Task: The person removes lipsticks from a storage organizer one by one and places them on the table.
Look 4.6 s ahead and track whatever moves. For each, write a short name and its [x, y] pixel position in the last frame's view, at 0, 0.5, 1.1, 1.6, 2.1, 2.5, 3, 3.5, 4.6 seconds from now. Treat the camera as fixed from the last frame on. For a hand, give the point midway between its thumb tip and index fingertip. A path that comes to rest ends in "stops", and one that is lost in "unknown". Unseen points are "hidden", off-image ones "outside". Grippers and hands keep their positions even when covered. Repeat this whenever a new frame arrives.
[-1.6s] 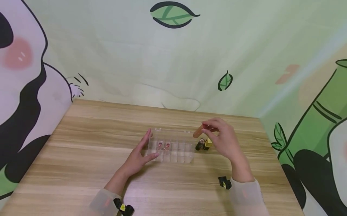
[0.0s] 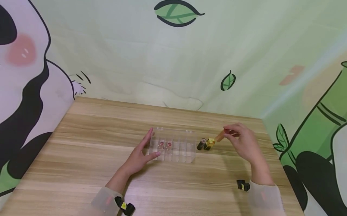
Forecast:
orange-brown lipstick: [221, 136] [222, 139] [218, 144] stops
right hand: [218, 129] [219, 133] [215, 138] [214, 138] [214, 138] [214, 138] [214, 138] [212, 136] [205, 137]

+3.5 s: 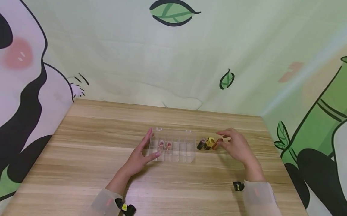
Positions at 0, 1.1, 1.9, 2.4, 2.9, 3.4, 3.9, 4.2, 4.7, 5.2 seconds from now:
right hand: [212, 135] [205, 136] [196, 138] [182, 140] [175, 141] [170, 141] [167, 141] stops

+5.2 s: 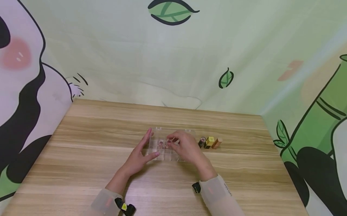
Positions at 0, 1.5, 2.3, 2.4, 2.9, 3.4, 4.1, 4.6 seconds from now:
clear pink lipstick: [169, 144] [171, 140] [178, 136] [180, 135] [189, 133] [197, 133] [203, 139] [204, 143]
right hand: [166, 139] [169, 133] [176, 128] [178, 128] [188, 126] [195, 127] [202, 132] [203, 136]

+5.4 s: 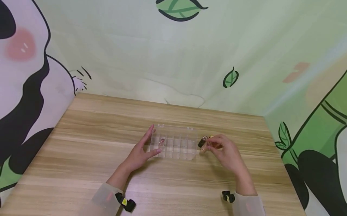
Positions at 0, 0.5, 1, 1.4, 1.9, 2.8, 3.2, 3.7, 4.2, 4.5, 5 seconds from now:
right hand: [202, 142] [200, 144] [200, 145] [200, 145] [201, 144] [195, 141] [186, 142] [177, 141] [169, 139] [166, 138] [161, 136]

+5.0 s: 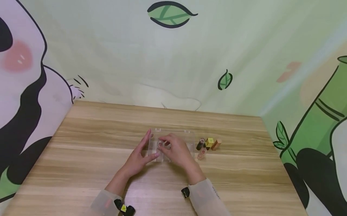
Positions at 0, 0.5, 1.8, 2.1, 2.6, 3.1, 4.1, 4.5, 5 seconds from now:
clear pink lipstick: [160, 146] [160, 145] [162, 142] [163, 141] [166, 140] [174, 139] [191, 138] [199, 137] [206, 138]
right hand: [158, 140] [158, 140] [159, 136] [161, 135] [165, 134] [173, 132] [189, 131] [197, 130] [204, 131]

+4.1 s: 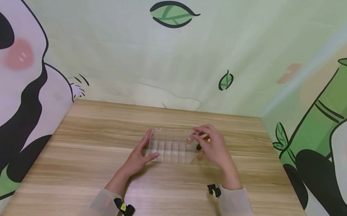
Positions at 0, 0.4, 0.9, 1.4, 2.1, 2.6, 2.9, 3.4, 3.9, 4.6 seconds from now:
clear pink lipstick: [191, 137] [200, 136] [206, 138] [212, 141] [214, 145] [214, 147] [213, 149] [211, 152] stops
right hand: [189, 131] [197, 130] [205, 131] [211, 133] [212, 136] [211, 139] [211, 141] [209, 145] [207, 147] [206, 148]

